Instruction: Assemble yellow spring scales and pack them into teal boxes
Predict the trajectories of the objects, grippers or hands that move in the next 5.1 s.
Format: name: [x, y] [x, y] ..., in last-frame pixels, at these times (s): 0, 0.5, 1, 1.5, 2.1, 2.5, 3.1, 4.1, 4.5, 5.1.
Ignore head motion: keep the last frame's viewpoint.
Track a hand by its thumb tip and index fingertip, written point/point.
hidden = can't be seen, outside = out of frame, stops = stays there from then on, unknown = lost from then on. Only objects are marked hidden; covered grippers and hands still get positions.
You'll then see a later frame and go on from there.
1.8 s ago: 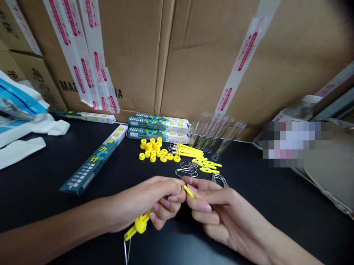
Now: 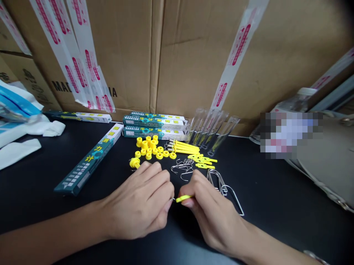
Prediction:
flat yellow slotted plastic piece: [184, 198] [185, 205] [185, 207] [186, 209] [187, 210] [187, 212] [187, 214] [185, 224] [187, 217] [186, 218]
left hand: [166, 194]/[165, 206] [168, 198]/[164, 209] [167, 201]/[164, 211] [166, 200]/[163, 208] [168, 200]/[164, 209] [166, 201]/[165, 210] [169, 201]/[165, 209] [170, 202]/[163, 211] [167, 205]/[165, 213] [168, 206]/[163, 213]
right hand: [188, 199]/[182, 208] [192, 202]/[179, 212] [193, 203]/[183, 216] [194, 205]/[186, 219] [192, 205]/[186, 221] [193, 207]/[188, 224] [194, 208]/[187, 224] [194, 216]/[183, 230] [195, 210]/[186, 226] [196, 212]/[187, 228]

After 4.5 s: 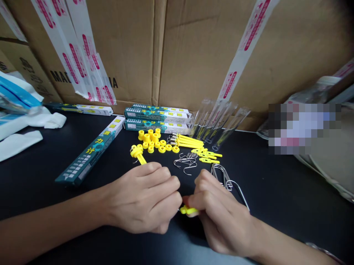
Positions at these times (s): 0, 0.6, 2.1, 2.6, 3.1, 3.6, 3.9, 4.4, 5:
left hand: [169, 199]/[167, 206] [170, 200]/[165, 206] [173, 208]/[170, 207] [174, 208]/[169, 206] [174, 206]/[167, 207] [174, 206]/[169, 207] [172, 203]/[170, 206] [172, 199]/[171, 203] [171, 205]/[169, 207]
right hand: [199, 205]/[189, 220] [200, 206]/[190, 223] [203, 210]/[192, 227] [203, 211]/[192, 231] [202, 210]/[193, 232] [201, 210]/[193, 232] [200, 210]/[194, 231] [200, 209]/[193, 230] [199, 207]/[192, 227]

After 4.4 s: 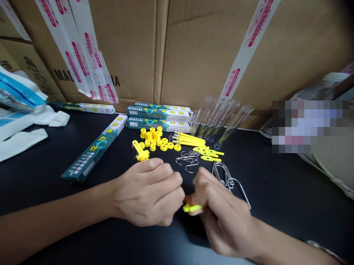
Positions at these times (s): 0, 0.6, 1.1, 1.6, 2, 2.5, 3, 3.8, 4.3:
yellow scale rod with spring, cap and hook: [143, 157] [141, 159] [141, 159] [140, 161] [140, 161] [143, 160] [146, 162] [150, 163] [151, 164]
flat yellow slotted plastic piece: [193, 208] [193, 211] [191, 211] [196, 217] [194, 220] [192, 217] [197, 205] [198, 214] [192, 225]
left hand: [174, 195]/[173, 199] [173, 201]/[171, 203] [173, 201]/[170, 207] [177, 213]/[173, 205] [180, 216]/[174, 205] [180, 219]/[166, 208] [181, 219]/[162, 210] [183, 221]/[165, 214] [180, 214]/[168, 215]
right hand: [202, 205]/[195, 225] [201, 203]/[194, 222] [200, 202]/[193, 221] [200, 205]/[190, 214] [197, 206]/[193, 220] [201, 203]/[185, 211] [197, 200]/[184, 210] [185, 206]/[188, 213] [196, 207]/[193, 215]

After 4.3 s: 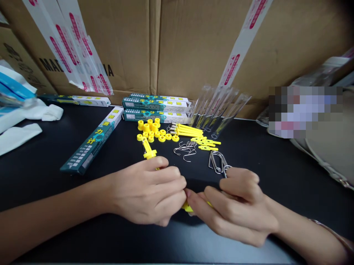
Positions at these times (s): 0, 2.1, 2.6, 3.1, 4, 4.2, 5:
yellow scale rod with spring, cap and hook: [150, 155] [144, 154] [141, 152] [142, 149] [142, 145] [138, 146] [137, 150]
flat yellow slotted plastic piece: [190, 208] hidden hidden [189, 190] [188, 180] [188, 179] [197, 181]
left hand: [179, 199]/[167, 200] [177, 190]/[170, 195] [177, 184]/[166, 192] [173, 180]/[166, 191] [174, 176]/[167, 184] [173, 174]/[167, 179] [173, 168]/[170, 177]

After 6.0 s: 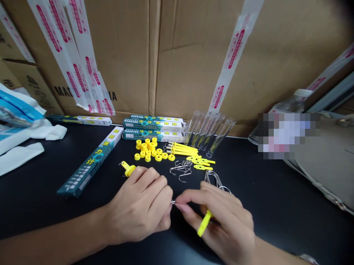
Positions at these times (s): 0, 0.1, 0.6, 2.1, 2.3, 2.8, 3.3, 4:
yellow scale rod with spring, cap and hook: [131, 171] [131, 171] [131, 171] [131, 173] [132, 174] [135, 176] [136, 178] [135, 179]
flat yellow slotted plastic piece: [205, 223] [206, 227] [206, 234] [194, 186] [188, 203] [192, 201] [193, 204] [193, 206]
left hand: [166, 195]/[162, 206] [166, 196]/[163, 207] [168, 194]/[163, 207] [165, 199]/[164, 213] [166, 204]/[166, 213] [168, 209]/[168, 220] [169, 213]/[172, 220] [172, 213]/[169, 221]
right hand: [184, 202]/[180, 206] [183, 202]/[180, 205] [186, 204]/[179, 206] [195, 192]/[186, 191] [194, 193]/[179, 205] [193, 192]/[183, 205] [195, 190]/[185, 205] [194, 201]/[183, 206]

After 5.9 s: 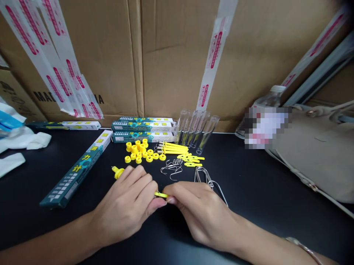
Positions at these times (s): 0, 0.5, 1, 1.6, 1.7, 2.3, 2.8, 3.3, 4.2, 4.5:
yellow scale rod with spring, cap and hook: [119, 174] [122, 173] [122, 173] [119, 174] [119, 173] [123, 175] [121, 174] [119, 174] [147, 189] [150, 188]
flat yellow slotted plastic piece: [162, 195] [165, 199] [166, 193] [163, 192] [163, 191] [167, 202] [168, 195] [164, 208] [175, 178] [174, 173]
left hand: [163, 196]/[153, 203] [170, 205]/[154, 205] [164, 198]/[153, 204] [165, 196]/[151, 201] [166, 198]/[151, 202] [169, 209]/[153, 209] [162, 203]/[151, 206] [171, 217]/[150, 207] [162, 188]/[158, 183] [159, 187]/[158, 183]
right hand: [176, 198]/[167, 208] [167, 196]/[175, 218] [164, 196]/[169, 206] [177, 193]/[163, 196] [178, 192]/[164, 199] [165, 195]/[177, 219] [167, 196]/[173, 202] [161, 209]/[176, 223] [175, 166]/[182, 192] [176, 164]/[175, 165]

